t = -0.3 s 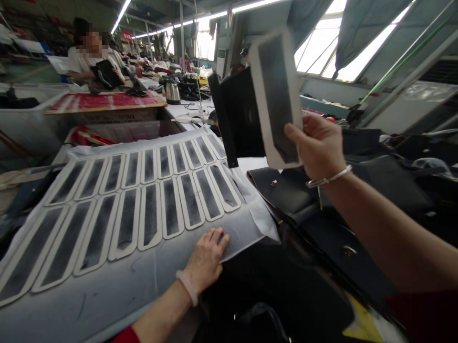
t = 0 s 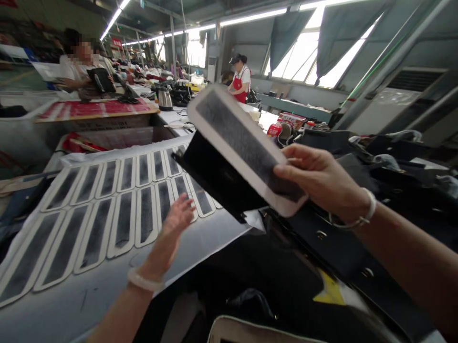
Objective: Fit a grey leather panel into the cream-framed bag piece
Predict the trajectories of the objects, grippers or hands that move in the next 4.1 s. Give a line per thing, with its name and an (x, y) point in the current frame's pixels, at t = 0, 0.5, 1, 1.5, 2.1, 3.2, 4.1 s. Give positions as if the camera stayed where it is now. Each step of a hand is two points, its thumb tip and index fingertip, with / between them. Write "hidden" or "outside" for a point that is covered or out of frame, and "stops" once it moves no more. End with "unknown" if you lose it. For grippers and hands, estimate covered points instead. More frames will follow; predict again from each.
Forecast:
grey panel with cream border and black divider: (245, 148) (290, 272) (319, 333) (300, 339) (301, 334) (265, 341) outside
black bag body with cream rim: (261, 332) (261, 332) (261, 332) (261, 332) (261, 332) outside outside
left hand: (192, 216)/(187, 197) (262, 298)/(262, 274) outside outside outside outside/(210, 336) outside/(216, 318)
right hand: (276, 184)/(277, 178) outside/(328, 241) outside/(377, 337) outside outside/(341, 336) outside/(291, 337) outside

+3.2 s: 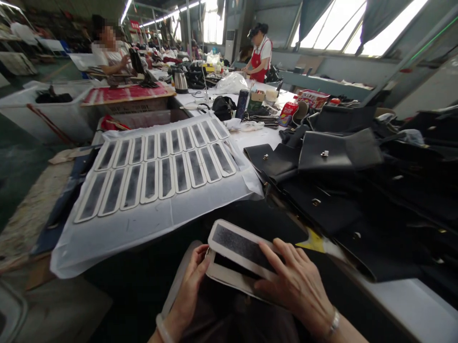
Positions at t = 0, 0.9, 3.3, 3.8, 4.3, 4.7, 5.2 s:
grey panel with cream border and black divider: (247, 252) (245, 269) (261, 274) (264, 269) (271, 266) (262, 269) (273, 270)
black bag body with cream rim: (242, 276) (246, 281) (260, 290) (248, 278) (245, 268) (238, 268) (242, 269)
left hand: (205, 256)/(209, 247) (199, 249)/(215, 241) (207, 246)/(216, 238) (217, 250)/(228, 243) (301, 295)/(314, 290) (300, 299)/(316, 295) (318, 296)/(321, 295)
right hand: (265, 282)/(263, 246) (263, 290)/(254, 263) (214, 259)/(216, 254) (253, 260)/(252, 245) unknown

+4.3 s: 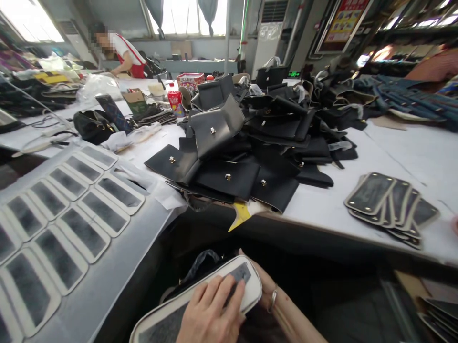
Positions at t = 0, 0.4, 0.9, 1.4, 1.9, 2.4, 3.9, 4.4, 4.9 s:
grey panel with cream border and black divider: (197, 307) (204, 302) (207, 300) (205, 306) (199, 316) (195, 314) (203, 303) (206, 301) (209, 297)
black bag body with cream rim: (197, 307) (204, 302) (207, 300) (205, 306) (204, 326) (200, 320) (207, 308) (210, 304) (213, 301)
left hand: (235, 305)/(244, 282) (241, 300)/(250, 280) (248, 286)/(253, 277) (246, 281)/(256, 277) (242, 259)/(253, 258) (242, 262)/(247, 259) (240, 262)/(253, 265) stops

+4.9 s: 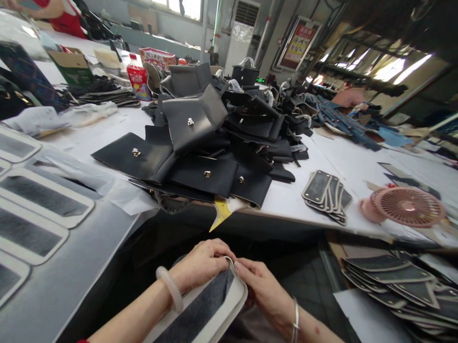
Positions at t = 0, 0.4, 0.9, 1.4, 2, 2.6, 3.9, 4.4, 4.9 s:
grey panel with cream border and black divider: (196, 314) outside outside outside outside outside outside (180, 339) (181, 337)
black bag body with cream rim: (200, 317) outside outside outside outside outside outside (182, 340) outside
left hand: (227, 265)/(237, 267) (210, 287)/(224, 242) outside outside outside outside outside outside unknown
right hand: (233, 263)/(229, 278) (225, 267)/(222, 277) outside outside outside outside outside outside (235, 266)/(230, 258)

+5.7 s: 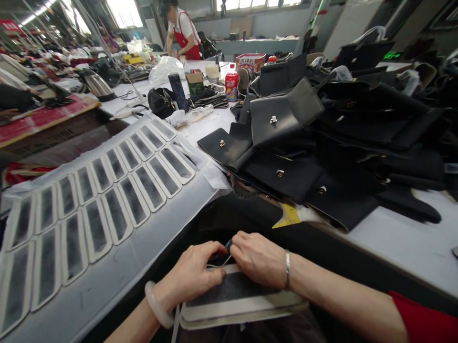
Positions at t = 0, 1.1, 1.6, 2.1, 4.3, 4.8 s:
grey panel with cream border and black divider: (242, 289) (255, 279) (258, 277) (244, 287) (217, 302) (232, 294)
black bag body with cream rim: (242, 295) (242, 279) (258, 274) (244, 283) (238, 292) (232, 294)
left hand: (220, 273)/(228, 259) (267, 263)/(283, 257) (268, 269)/(281, 259) (270, 282)/(279, 262) (216, 260)/(216, 256) (205, 252)/(203, 265)
right hand: (237, 261)/(236, 262) (248, 238)/(252, 241) unknown

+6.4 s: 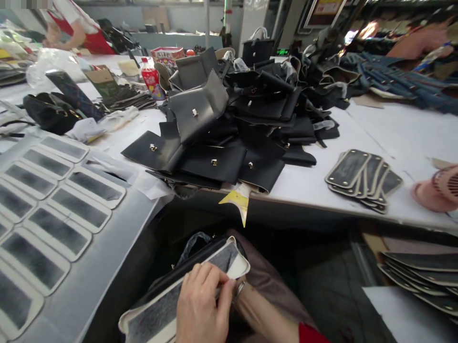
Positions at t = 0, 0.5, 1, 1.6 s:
grey panel with cream border and black divider: (185, 294) (186, 291) (187, 302) (184, 307)
black bag body with cream rim: (183, 288) (185, 283) (185, 296) (184, 303)
left hand: (229, 281)/(227, 291) (227, 275)/(225, 287) (229, 278)/(228, 288) (210, 300)/(207, 307)

